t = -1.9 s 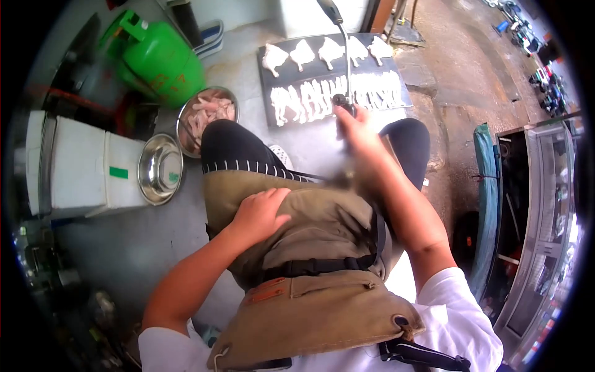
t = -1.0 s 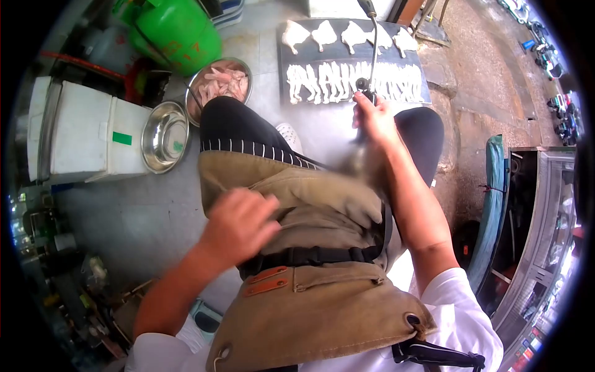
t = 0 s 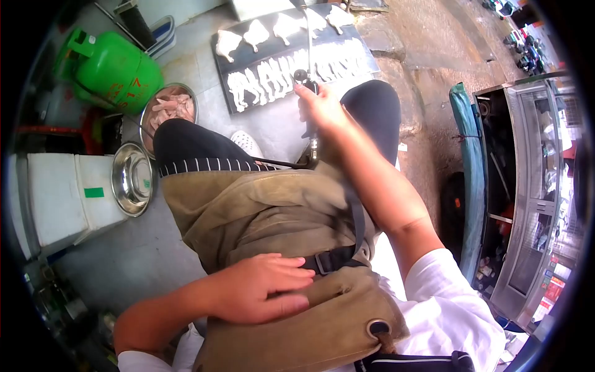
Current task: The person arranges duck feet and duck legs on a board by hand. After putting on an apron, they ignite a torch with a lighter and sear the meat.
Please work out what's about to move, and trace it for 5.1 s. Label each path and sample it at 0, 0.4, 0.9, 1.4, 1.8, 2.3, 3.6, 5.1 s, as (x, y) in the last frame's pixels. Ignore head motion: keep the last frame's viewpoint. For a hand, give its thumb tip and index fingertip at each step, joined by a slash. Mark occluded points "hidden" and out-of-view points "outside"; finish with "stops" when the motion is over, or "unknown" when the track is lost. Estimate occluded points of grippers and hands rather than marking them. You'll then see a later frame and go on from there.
gas torch with black handle and hose: (309, 80) (307, 77) (308, 60) (315, 37) (298, 50) (298, 58) (234, 75) (219, 63)
left hand: (299, 289)/(304, 275) (312, 247)/(309, 236) (317, 202)/(306, 183) (283, 190)/(275, 178) (307, 212)/(324, 160) (272, 184)/(257, 165) (270, 219)/(266, 215) (310, 210)/(301, 205)
right hand: (299, 88)/(299, 92) (297, 87)/(296, 94) (297, 72)/(298, 81) (301, 48)/(304, 58) (287, 63)/(292, 70) (284, 71)/(289, 79) (229, 89)/(239, 96) (214, 77)/(224, 83)

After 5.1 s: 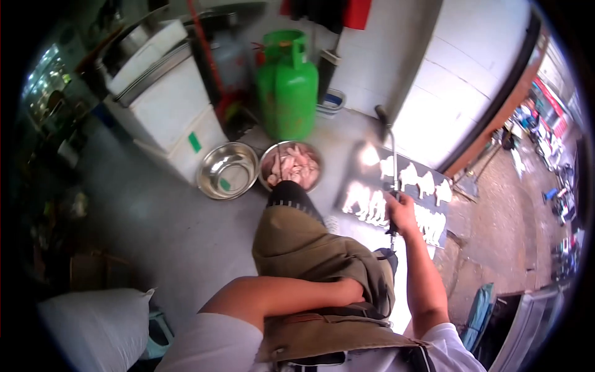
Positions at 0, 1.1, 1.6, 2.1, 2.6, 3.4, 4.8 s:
gas torch with black handle and hose: (395, 191) (405, 205) (392, 201) (388, 191) (351, 241) (326, 206) hidden
left hand: (363, 303)/(357, 297) (363, 288)/(360, 285) (353, 284)/(352, 278) (336, 286)/(335, 274) (342, 290)/(339, 291) (312, 232)/(318, 240) (52, 159)/(57, 162)
right hand: (387, 195)/(386, 202) (401, 207)/(399, 216) (391, 211)/(390, 214) (389, 200)/(389, 201) (349, 246)/(352, 252) (343, 200)/(339, 199) (50, 154)/(56, 161)

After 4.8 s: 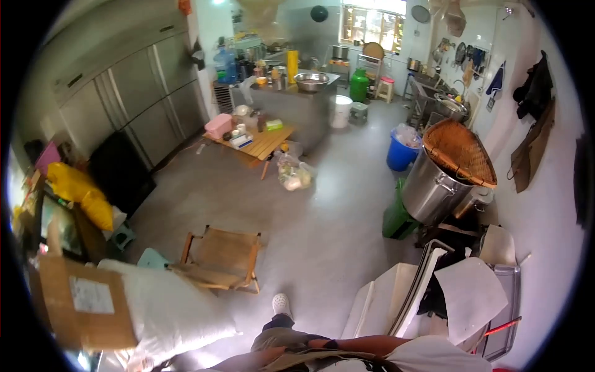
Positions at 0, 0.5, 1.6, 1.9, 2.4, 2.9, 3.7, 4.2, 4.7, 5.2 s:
left hand: (295, 332)/(297, 330) (291, 266)/(293, 268) (317, 196)/(319, 197) (318, 188)/(321, 188) (296, 164)/(300, 171) (289, 170)/(295, 174) (327, 138)/(328, 139) (338, 143)/(339, 145) (322, 137)/(321, 142) (316, 189)/(313, 208)
right hand: (295, 347)/(294, 349) (295, 277)/(297, 282) (346, 152)/(342, 165) (329, 149)/(327, 163) (318, 148)/(318, 158) (321, 141)/(321, 148) (328, 126)/(328, 129) (310, 162)/(309, 169) (310, 148)/(312, 155) (341, 214)/(349, 215)

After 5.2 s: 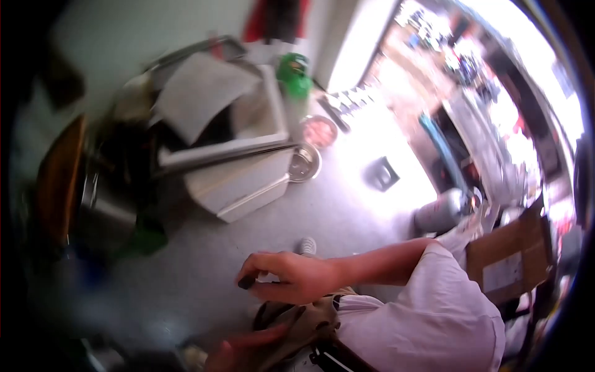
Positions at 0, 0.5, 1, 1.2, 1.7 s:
small dark lighter: (249, 281) (366, 162) (382, 136) (385, 130) (390, 121)
left hand: (256, 346)/(271, 327) (370, 167)/(367, 164) (350, 125)/(347, 129) (367, 77)/(364, 79) (392, 121)/(390, 122)
right hand: (259, 292)/(250, 282) (390, 143)/(387, 143) (407, 115)/(408, 118) (427, 121)/(429, 123) (384, 125)/(383, 126)

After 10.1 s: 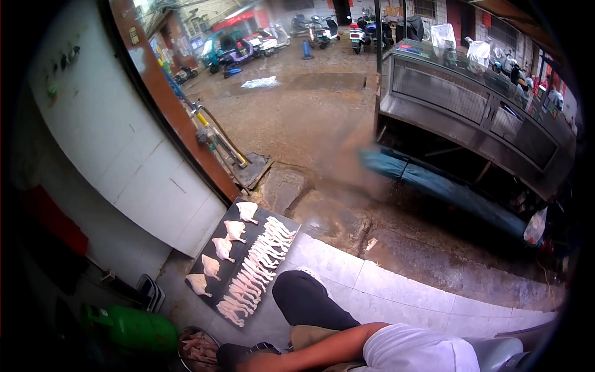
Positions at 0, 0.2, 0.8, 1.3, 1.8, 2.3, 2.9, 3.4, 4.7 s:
gas torch with black handle and hose: hidden hidden (272, 305) (277, 348) (277, 345) (260, 345) (243, 344) (237, 351) (200, 337)
small dark lighter: hidden hidden (204, 365) (178, 330) (185, 337) hidden hidden hidden hidden

